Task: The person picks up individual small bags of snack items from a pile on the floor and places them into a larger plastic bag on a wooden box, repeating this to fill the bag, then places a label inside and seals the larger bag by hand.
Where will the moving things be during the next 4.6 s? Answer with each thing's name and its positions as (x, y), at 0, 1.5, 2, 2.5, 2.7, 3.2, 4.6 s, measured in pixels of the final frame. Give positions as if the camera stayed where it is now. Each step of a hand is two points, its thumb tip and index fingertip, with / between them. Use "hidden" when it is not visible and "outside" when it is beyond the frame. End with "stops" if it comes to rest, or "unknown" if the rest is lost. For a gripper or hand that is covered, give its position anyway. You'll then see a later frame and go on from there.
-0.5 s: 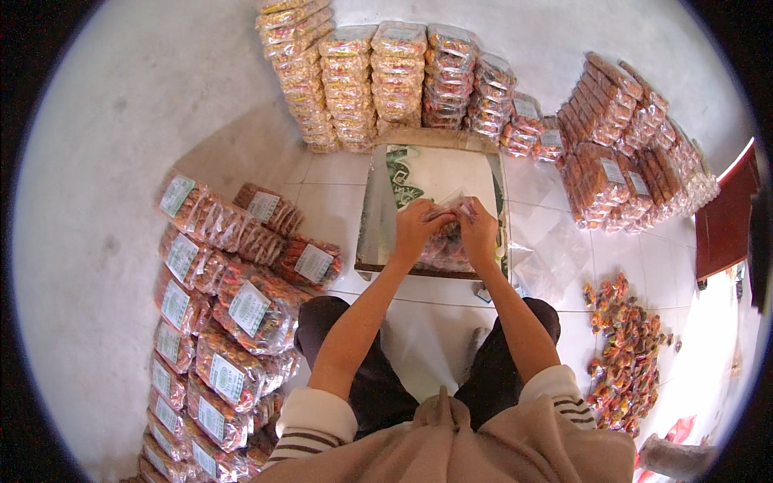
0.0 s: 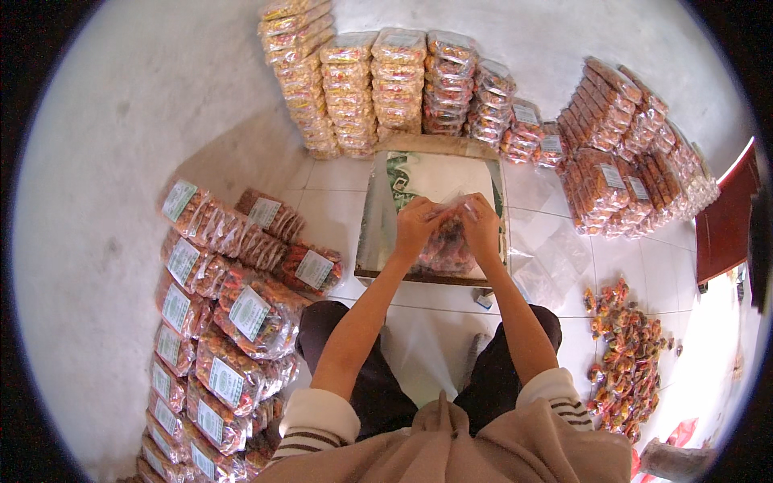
left hand: (448, 216)/(441, 210) (443, 213)/(436, 212) (444, 219)/(438, 211) (447, 218)/(440, 213) (449, 217)/(441, 215) (447, 209)/(440, 206) (448, 195)/(443, 199)
right hand: (459, 214)/(458, 198) (464, 227)/(477, 212) (463, 213)/(464, 205) (461, 215)/(468, 201) (466, 212)/(474, 194) (466, 200)/(470, 202) (461, 241)/(464, 209)

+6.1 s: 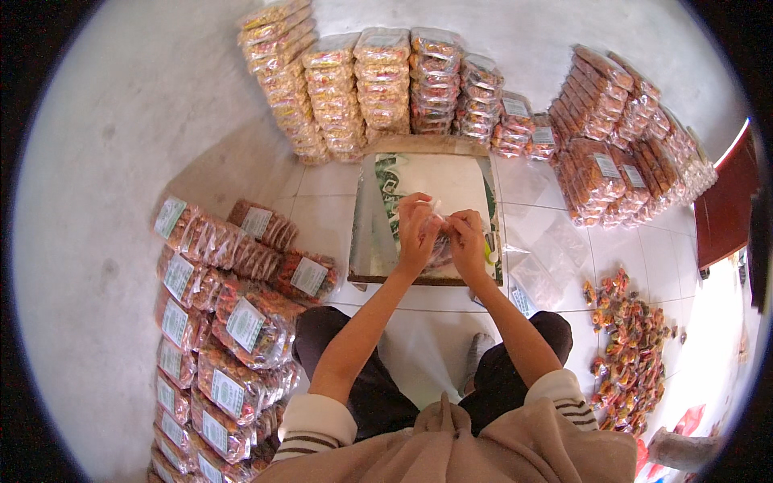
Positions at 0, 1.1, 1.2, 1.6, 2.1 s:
left hand: (441, 216)/(433, 214) (446, 261)/(431, 229) (448, 257)/(431, 224) (450, 245)/(443, 217) (439, 220)/(437, 191)
right hand: (449, 229)/(446, 220) (447, 228)/(448, 229) (448, 228)/(449, 230) (454, 226)/(455, 229) (447, 208)/(450, 213)

